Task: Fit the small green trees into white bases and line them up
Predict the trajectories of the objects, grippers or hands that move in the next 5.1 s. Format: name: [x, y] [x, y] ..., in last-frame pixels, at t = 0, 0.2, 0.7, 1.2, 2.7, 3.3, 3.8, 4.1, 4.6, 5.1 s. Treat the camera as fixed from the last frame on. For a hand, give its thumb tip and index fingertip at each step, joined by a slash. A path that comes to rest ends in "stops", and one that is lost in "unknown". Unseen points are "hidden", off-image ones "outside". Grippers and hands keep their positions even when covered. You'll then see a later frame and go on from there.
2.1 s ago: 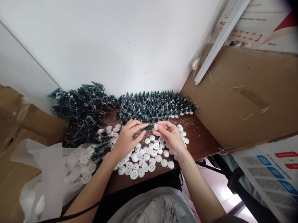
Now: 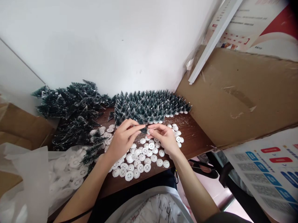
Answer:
small green frosted tree: [144, 130] [142, 129] [144, 131] [177, 113] [169, 117] [167, 117] [166, 116] [166, 116] [166, 116] hidden
round white base: [149, 131] [147, 134] [161, 124] [172, 116] hidden hidden hidden hidden hidden hidden
left hand: [139, 131]/[148, 127] [139, 130]/[144, 123] [141, 132]/[143, 123] [131, 124]/[133, 116] [111, 125]/[110, 113] [110, 129]/[110, 119] [112, 128]/[113, 120] [112, 128]/[108, 122] [110, 129]/[111, 126] [112, 120]/[110, 114]
right hand: [149, 130]/[148, 128] [146, 137]/[147, 127] [143, 143]/[142, 124] [173, 118]/[180, 106] [166, 122]/[167, 111] [165, 121]/[166, 116] [169, 118]/[168, 118] [168, 122]/[169, 126] [163, 127]/[166, 133] [167, 123]/[169, 131]

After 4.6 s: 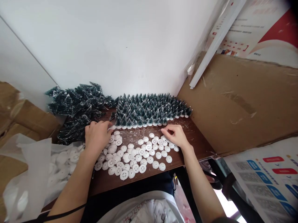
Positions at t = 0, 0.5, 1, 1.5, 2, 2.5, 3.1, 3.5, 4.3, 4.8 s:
small green frosted tree: [113, 116] [113, 116] [113, 116] [113, 116] [113, 116] [112, 119] [108, 121] [104, 117] [123, 117] [125, 120]
round white base: hidden hidden hidden hidden hidden hidden [167, 125] [166, 122] [134, 118] [134, 120]
round white base: hidden hidden [127, 133] [131, 141] stops
left hand: [111, 129]/[112, 126] [112, 120]/[111, 114] [129, 132]/[129, 129] [132, 139]/[134, 137] [110, 120]/[112, 110] [111, 122]/[114, 115] [109, 123]/[109, 120] [106, 118]/[105, 112] [123, 119]/[122, 115] [124, 121]/[125, 116]
right hand: [162, 129]/[164, 136] [165, 125]/[168, 134] [166, 124]/[168, 132] [165, 125]/[166, 133] [165, 125]/[167, 134] [166, 125]/[166, 129] [167, 128]/[165, 123] [166, 125]/[165, 121] [132, 123]/[133, 116] [131, 125]/[133, 119]

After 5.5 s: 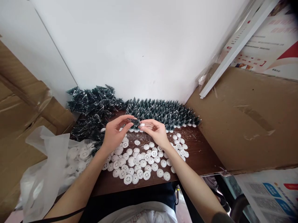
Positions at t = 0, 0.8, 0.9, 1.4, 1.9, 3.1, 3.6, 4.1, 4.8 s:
small green frosted tree: [135, 123] [134, 123] [134, 123] [137, 123] [139, 124] [158, 119] [191, 122] [186, 126] [185, 126]
round white base: [142, 125] [142, 125] [142, 125] [142, 127] [139, 131] [152, 122] [185, 127] [182, 131] [181, 131]
left hand: [133, 123]/[134, 119] [134, 124]/[136, 120] [134, 124]/[136, 120] [136, 125]/[136, 116] [137, 127]/[136, 114] [130, 122]/[128, 111] [127, 121]/[126, 111] [127, 121]/[127, 110] [127, 120]/[128, 112]
right hand: [141, 129]/[141, 123] [140, 129]/[141, 123] [140, 129]/[140, 123] [139, 131]/[140, 117] [137, 136]/[137, 118] [148, 124]/[155, 108] [184, 127]/[191, 117] [182, 129]/[184, 123] [180, 130]/[185, 124]

